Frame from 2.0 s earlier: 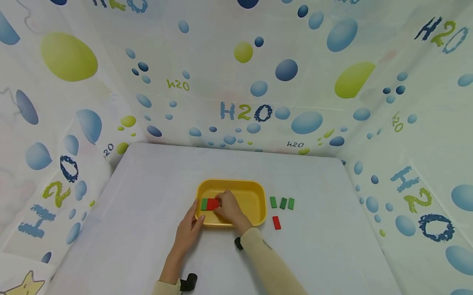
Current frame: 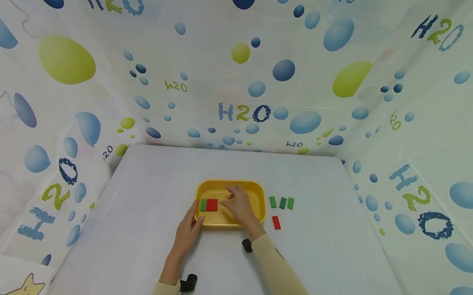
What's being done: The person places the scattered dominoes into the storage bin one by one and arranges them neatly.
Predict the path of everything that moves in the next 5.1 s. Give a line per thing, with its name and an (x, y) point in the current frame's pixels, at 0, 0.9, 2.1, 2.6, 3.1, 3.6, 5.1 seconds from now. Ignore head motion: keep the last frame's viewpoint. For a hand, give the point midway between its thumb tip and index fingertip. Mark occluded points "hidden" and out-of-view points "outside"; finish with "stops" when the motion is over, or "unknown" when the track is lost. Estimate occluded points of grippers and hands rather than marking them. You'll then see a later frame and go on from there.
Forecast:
right hand: (217, 195) (254, 193) (275, 215) (274, 219) (270, 221) stops

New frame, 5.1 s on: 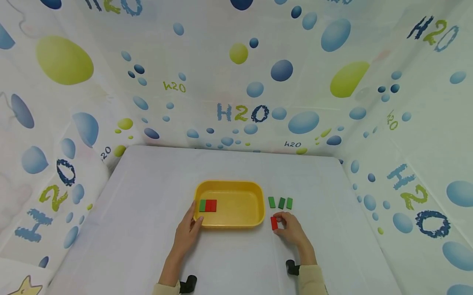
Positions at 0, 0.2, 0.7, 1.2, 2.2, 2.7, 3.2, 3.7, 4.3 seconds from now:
red domino: (274, 223) (274, 223) (278, 220) (283, 205) (238, 189) (228, 193) (223, 199) (220, 203) (220, 205)
right hand: (268, 224) (268, 224) (273, 221) (276, 206) (232, 190) (221, 194) (216, 200) (214, 204) (214, 206)

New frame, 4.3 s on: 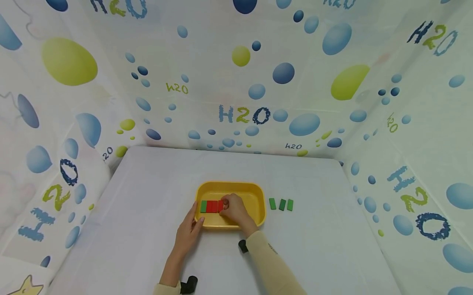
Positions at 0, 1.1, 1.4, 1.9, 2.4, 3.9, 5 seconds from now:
right hand: (215, 207) (214, 208) (214, 208) (214, 207) (218, 203) (290, 192) (286, 206)

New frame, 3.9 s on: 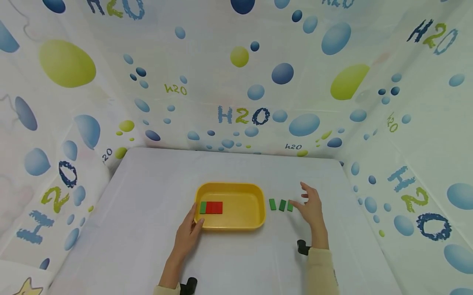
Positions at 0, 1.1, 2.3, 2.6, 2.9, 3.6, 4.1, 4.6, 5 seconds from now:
light green domino: (290, 206) (290, 206) (290, 206) (290, 206) (291, 207) (299, 207) (300, 196) (289, 189) (271, 188)
right hand: (290, 192) (286, 206) (285, 207) (285, 208) (285, 208) (294, 207) (295, 196) (283, 190) (265, 189)

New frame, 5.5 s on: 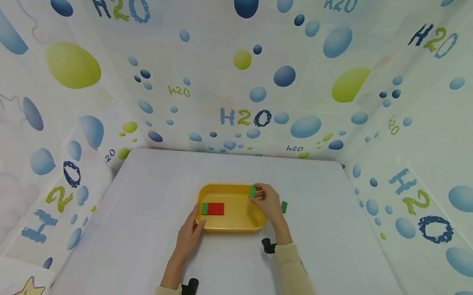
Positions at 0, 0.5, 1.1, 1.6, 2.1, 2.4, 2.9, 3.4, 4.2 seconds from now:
light green domino: (252, 192) (239, 199) (229, 203) (227, 206) stops
right hand: (246, 192) (233, 199) (224, 205) (221, 208) stops

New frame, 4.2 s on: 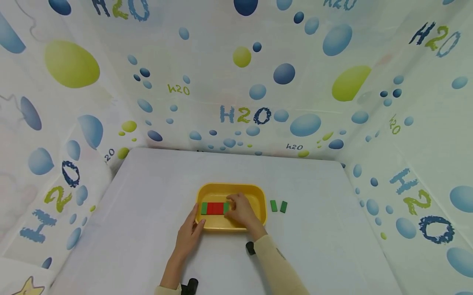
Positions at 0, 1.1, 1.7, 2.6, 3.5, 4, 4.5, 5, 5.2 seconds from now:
dark green domino: (284, 206) (284, 206) (284, 206) (284, 206) (283, 207) (286, 206) (292, 200) (289, 189) (284, 186)
right hand: (220, 207) (271, 189) (282, 199) (279, 206) (278, 208) (280, 206) (285, 201) (282, 189) (276, 186)

